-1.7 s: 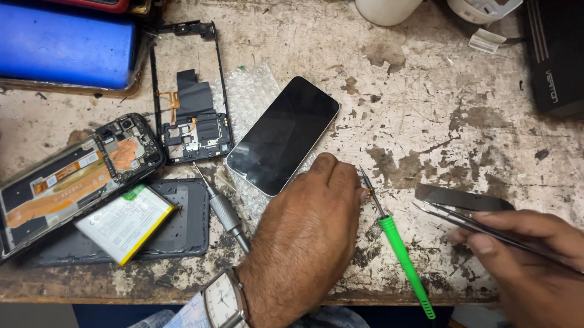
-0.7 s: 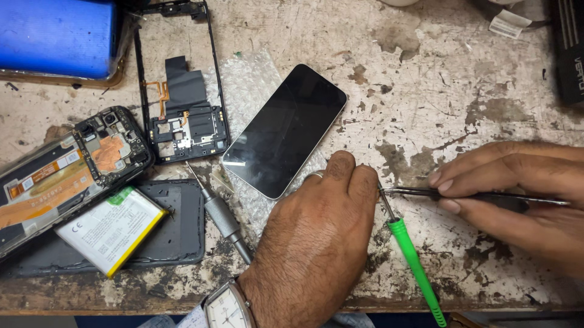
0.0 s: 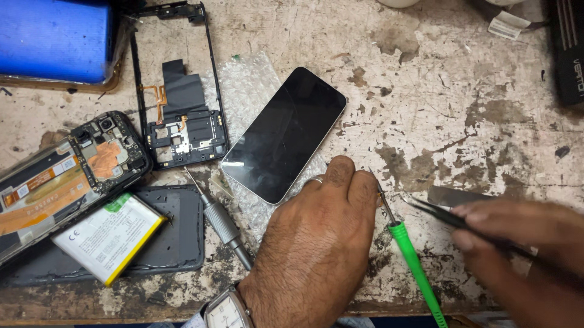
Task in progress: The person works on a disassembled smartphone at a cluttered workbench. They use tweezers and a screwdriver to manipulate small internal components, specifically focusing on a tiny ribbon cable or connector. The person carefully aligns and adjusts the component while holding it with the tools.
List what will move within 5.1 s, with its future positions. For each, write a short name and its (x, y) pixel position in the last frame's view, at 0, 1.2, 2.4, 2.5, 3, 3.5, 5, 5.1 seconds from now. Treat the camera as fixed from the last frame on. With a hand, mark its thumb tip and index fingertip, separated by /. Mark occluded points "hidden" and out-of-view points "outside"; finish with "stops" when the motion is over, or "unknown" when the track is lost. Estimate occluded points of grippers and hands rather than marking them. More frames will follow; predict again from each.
black curved tweezers: (488, 237) (453, 250) (454, 249) stops
left hand: (349, 219)/(352, 196) (355, 221)/(356, 195) (359, 219)/(358, 193) (361, 220)/(358, 195) stops
right hand: (449, 227)/(467, 209) (415, 271)/(415, 255) (411, 262)/(408, 251) (411, 265)/(405, 251) (414, 269)/(405, 250) (415, 273)/(401, 247) (419, 281)/(403, 244) (417, 279)/(402, 245)

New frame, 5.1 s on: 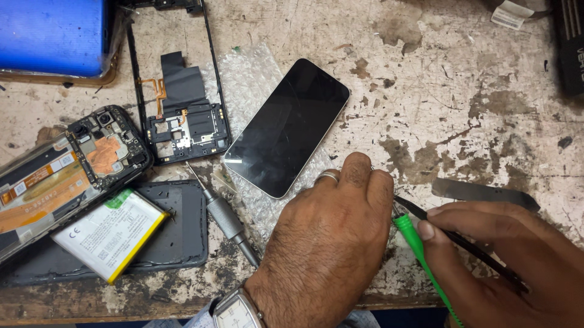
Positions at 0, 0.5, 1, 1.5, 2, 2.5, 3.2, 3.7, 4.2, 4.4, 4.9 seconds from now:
black curved tweezers: (461, 241) (458, 242) (455, 243) (507, 242) (560, 259) (551, 270) (535, 282) (530, 279) (525, 277) (517, 282) (554, 235)
tiny orange ribbon cable: hidden hidden hidden (387, 223) (387, 223) (387, 223) (387, 223) (387, 223) (387, 223) (387, 223) (470, 301)
left hand: (370, 215)/(365, 197) (367, 215)/(362, 192) (365, 220)/(366, 193) (353, 219)/(354, 203) (339, 253)/(356, 218) (335, 248)/(352, 223) (368, 265)/(381, 237) (342, 251)/(360, 232) (384, 268)/(379, 247) (407, 296)/(407, 268) outside
right hand: (422, 275)/(408, 241) (420, 283)/(411, 239) (418, 267)/(406, 243) (465, 235)/(488, 234) (541, 275)/(562, 278) (531, 299)/(550, 303) (519, 303)/(537, 307) (516, 298)/(535, 301) (510, 295)/(530, 298) (507, 290)/(528, 292) (512, 261)/(501, 231)

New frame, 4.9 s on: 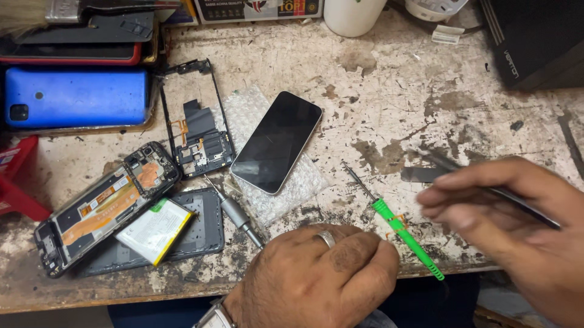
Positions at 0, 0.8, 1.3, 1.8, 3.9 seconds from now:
black curved tweezers: (488, 187) (464, 185) (498, 204) (475, 234) hidden
left hand: (378, 269)/(390, 246) (370, 237)/(366, 219) (349, 198)/(335, 183) (375, 231)/(357, 214) outside
right hand: (464, 214)/(452, 192) (428, 211)/(431, 190) (523, 222)/(499, 200) (443, 256)/(471, 227) unknown

